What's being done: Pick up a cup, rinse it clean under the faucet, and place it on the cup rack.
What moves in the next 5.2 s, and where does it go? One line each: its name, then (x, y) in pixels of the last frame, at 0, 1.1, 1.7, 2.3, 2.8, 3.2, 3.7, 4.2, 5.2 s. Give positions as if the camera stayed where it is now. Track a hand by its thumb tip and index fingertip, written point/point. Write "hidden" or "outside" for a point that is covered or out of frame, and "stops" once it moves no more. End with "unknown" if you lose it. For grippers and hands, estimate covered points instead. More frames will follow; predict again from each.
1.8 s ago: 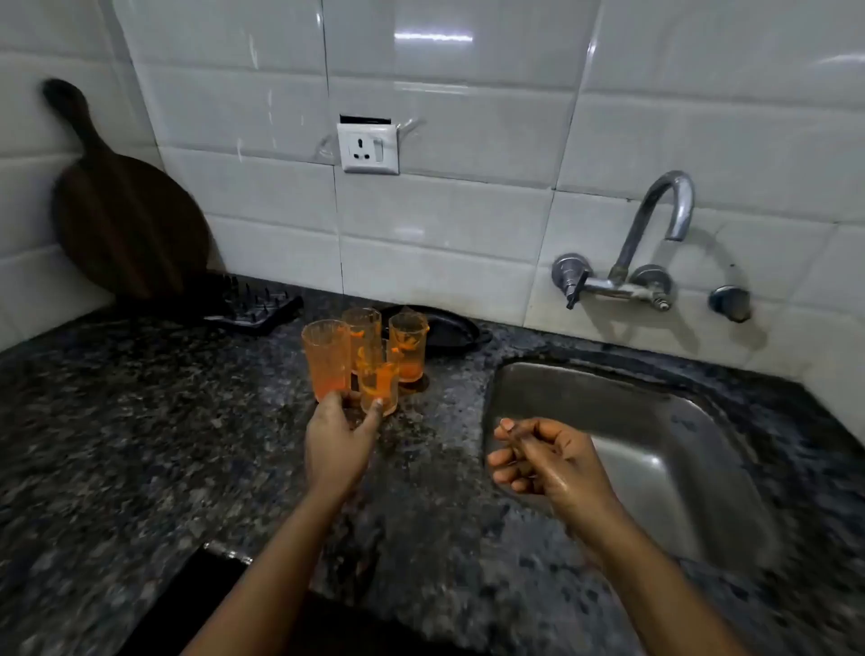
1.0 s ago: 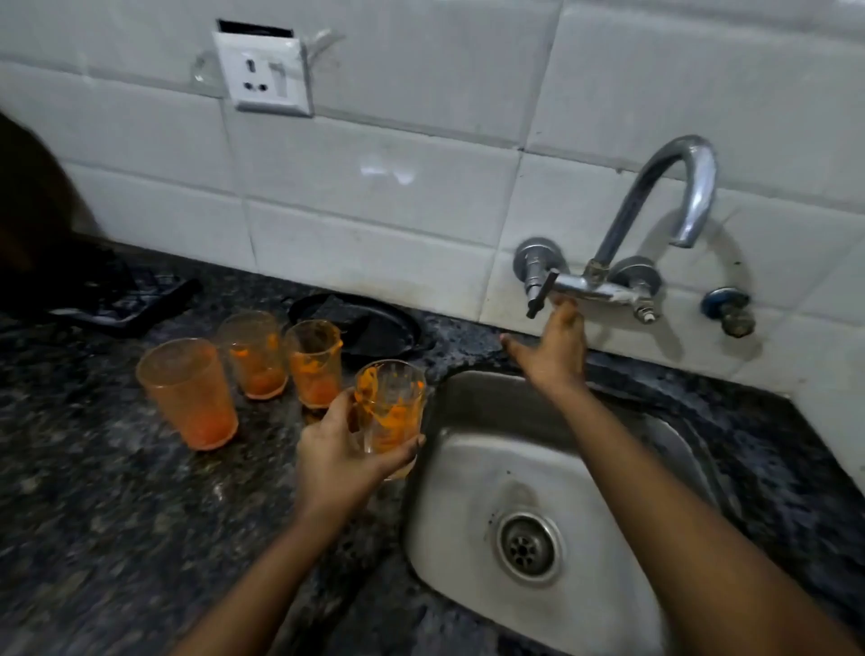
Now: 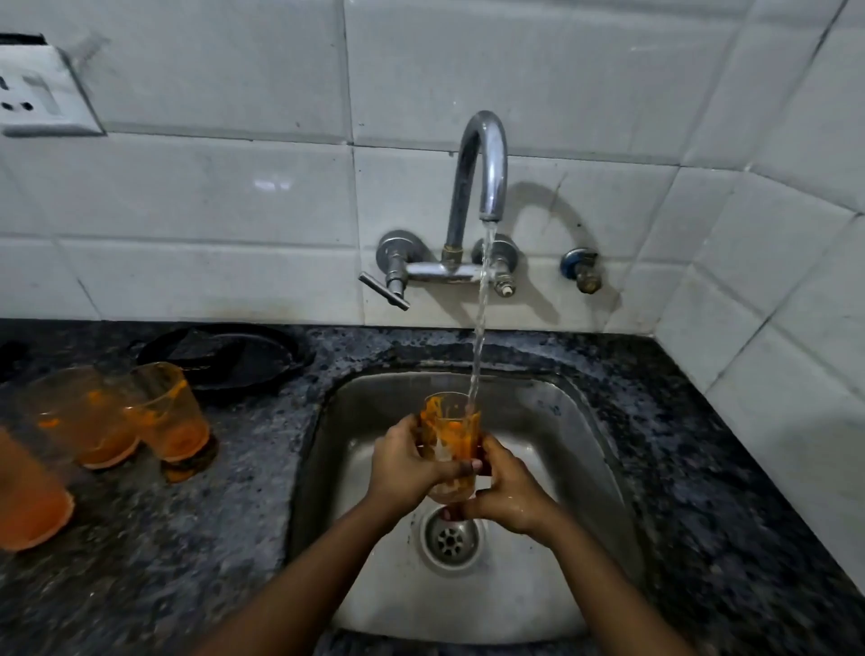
small clear glass: (451, 444) (494, 386) (486, 380) (483, 395) (472, 413) (476, 406) (481, 408) (479, 399) (481, 375)
left hand: (481, 467)/(445, 425) (497, 395)/(500, 404) (504, 382)/(514, 375) (487, 344)/(501, 378) (483, 351)/(483, 382) (465, 346)/(463, 377) (470, 350)/(471, 383) (484, 343)/(482, 375) (491, 404)/(524, 377)
right hand: (447, 513)/(452, 449) (471, 409)/(485, 352) (482, 403)/(481, 337) (474, 406)/(489, 347) (456, 455)/(468, 389) (461, 433)/(467, 406) (462, 437)/(472, 388) (457, 443)/(483, 368) (472, 395)/(477, 342)

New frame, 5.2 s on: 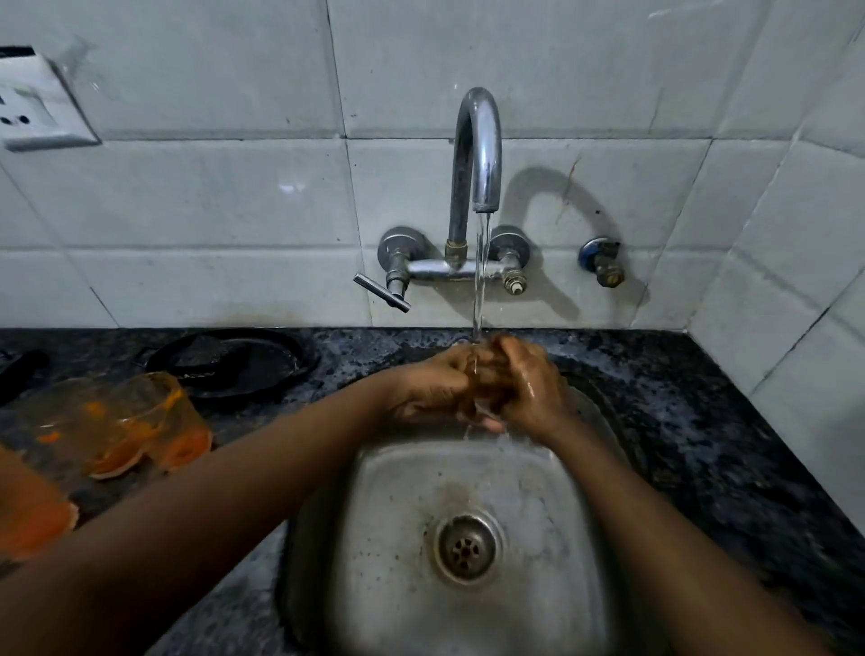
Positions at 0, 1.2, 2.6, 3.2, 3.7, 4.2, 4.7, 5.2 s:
small clear glass: (487, 380) (483, 389) (477, 396) (481, 395) (485, 389) (478, 389) (502, 367) (494, 363)
left hand: (495, 415)/(533, 383) (473, 423)/(511, 376) (490, 335)/(486, 370) (501, 334)/(492, 364) (498, 326)/(495, 355) (492, 319)/(486, 349) (482, 428)/(512, 386) (474, 394)/(510, 368)
right hand: (480, 402)/(484, 344) (517, 398)/(495, 354) (471, 438)/(489, 375) (470, 439)/(500, 392) (473, 419)/(504, 373) (458, 424)/(493, 373) (487, 409)/(500, 352) (467, 389)/(481, 338)

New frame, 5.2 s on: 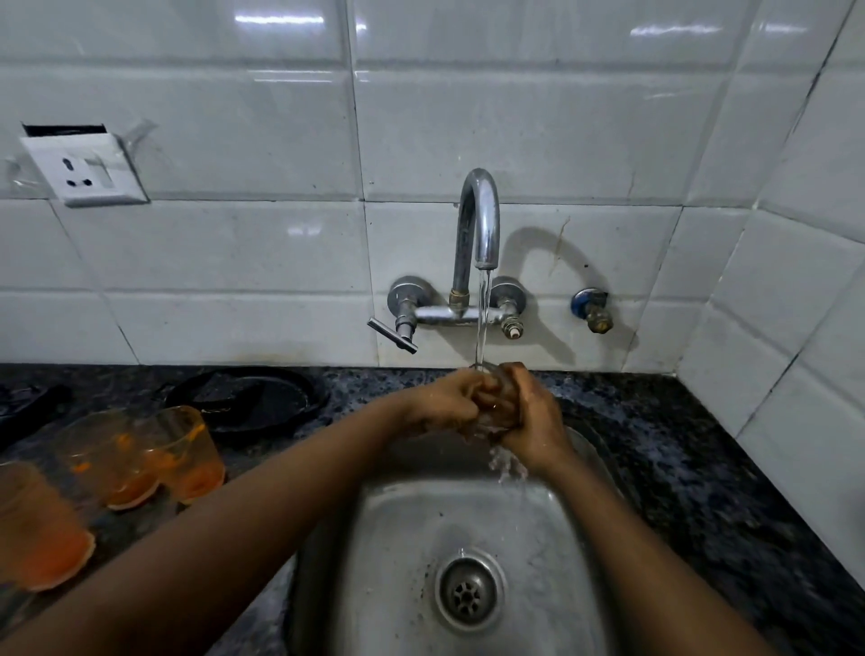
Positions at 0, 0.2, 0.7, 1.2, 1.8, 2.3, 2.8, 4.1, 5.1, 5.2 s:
small clear glass: (495, 402) (499, 426) (475, 466) (463, 411) (475, 409) (438, 489) (389, 545) outside outside outside
metal faucet lever handle: (393, 335) (393, 335) (393, 335) (393, 335) (406, 323) (402, 332) stops
left hand: (476, 430)/(509, 406) (443, 403)/(479, 373) (407, 440)/(435, 433) (383, 339)/(405, 361) (408, 331)/(398, 314) (409, 453)/(416, 475) (408, 543)/(370, 491) outside outside outside
right hand: (469, 425)/(482, 378) (470, 455)/(504, 370) (456, 434)/(447, 466) (439, 416)/(475, 360) (440, 427)/(474, 370) (495, 457)/(483, 464) (470, 467)/(469, 470) outside outside outside

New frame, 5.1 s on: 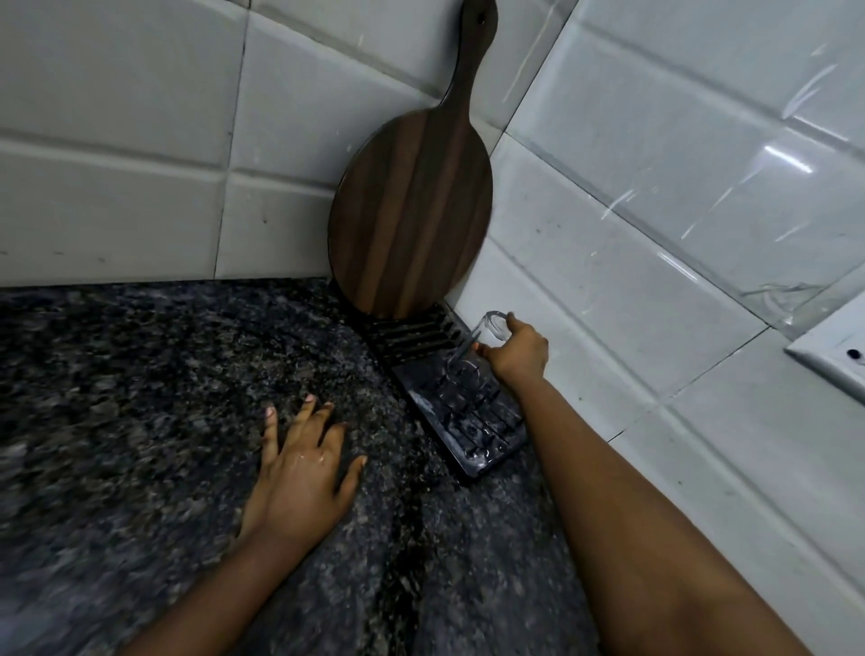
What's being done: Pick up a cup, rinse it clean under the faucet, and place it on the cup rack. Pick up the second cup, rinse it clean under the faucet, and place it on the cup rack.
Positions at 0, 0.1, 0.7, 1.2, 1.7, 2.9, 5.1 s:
left hand: (358, 460)/(337, 436) (360, 460)/(339, 435) outside/(515, 610) outside outside unknown
right hand: (477, 342)/(512, 312) (485, 341)/(503, 317) (682, 558)/(674, 507) outside outside outside outside

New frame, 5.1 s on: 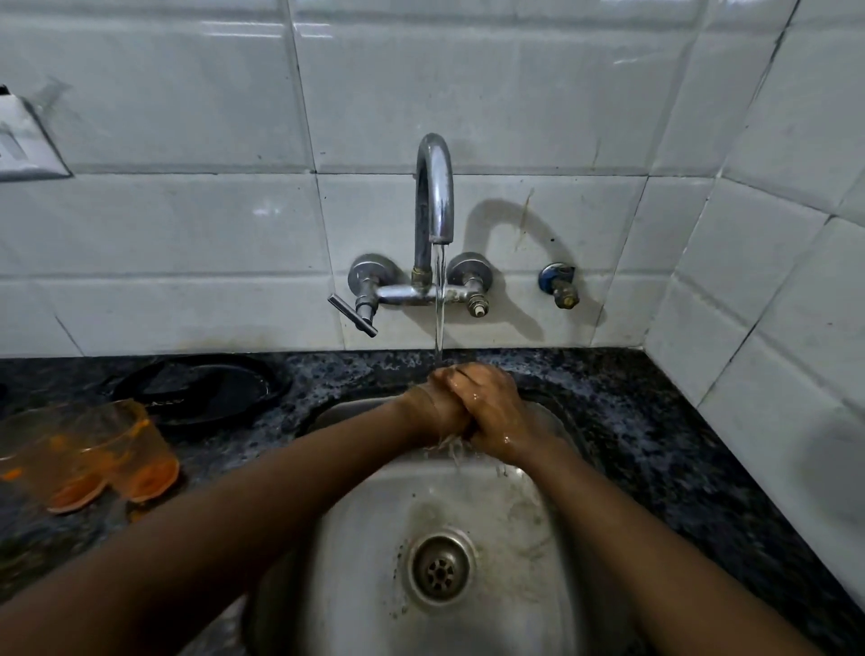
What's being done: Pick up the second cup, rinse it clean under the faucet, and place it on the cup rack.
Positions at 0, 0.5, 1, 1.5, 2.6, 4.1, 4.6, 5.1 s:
tall ribbed clear cup: hidden (458, 403) (443, 411) (483, 409) hidden (444, 424) stops
left hand: (466, 408)/(467, 397) (461, 401)/(469, 408) (442, 380)/(457, 389) (421, 452)/(440, 444) (470, 405)/(482, 403) (458, 363)/(448, 388) (448, 357)/(442, 386) (441, 355)/(432, 378)
right hand: (456, 438)/(440, 373) (456, 419)/(458, 376) (454, 443)/(454, 379) (464, 407)/(447, 385) (452, 429)/(442, 366) (422, 477)/(451, 384) (421, 474)/(449, 404) (414, 456)/(437, 409)

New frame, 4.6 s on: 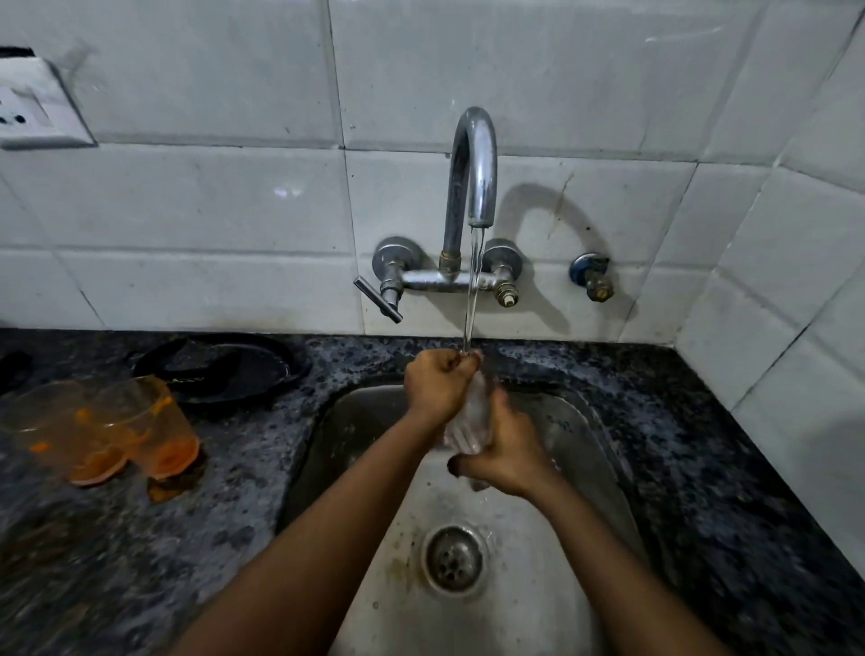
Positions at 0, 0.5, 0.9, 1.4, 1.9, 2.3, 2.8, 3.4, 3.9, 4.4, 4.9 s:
tall ribbed clear cup: (469, 417) (467, 415) (471, 409) (479, 413) (472, 376) (470, 387) (471, 399) (487, 387) (462, 443) (456, 396) (473, 394)
left hand: (475, 346)/(469, 377) (469, 344)/(460, 368) (474, 340)/(467, 364) (490, 336)/(481, 367) (451, 391)/(481, 373) (453, 413)/(488, 382) (492, 410)/(516, 381) (476, 384)/(488, 386) (384, 417)/(395, 418) (417, 410)/(430, 424) (402, 311)/(377, 314)
right hand: (444, 466)/(473, 396) (439, 448)/(462, 400) (446, 443)/(471, 389) (446, 434)/(461, 408) (472, 398)/(478, 344) (470, 408)/(469, 347) (480, 407)/(466, 348) (476, 412)/(493, 360) (442, 419)/(447, 432) (444, 363)/(445, 391) (444, 407)/(478, 352)

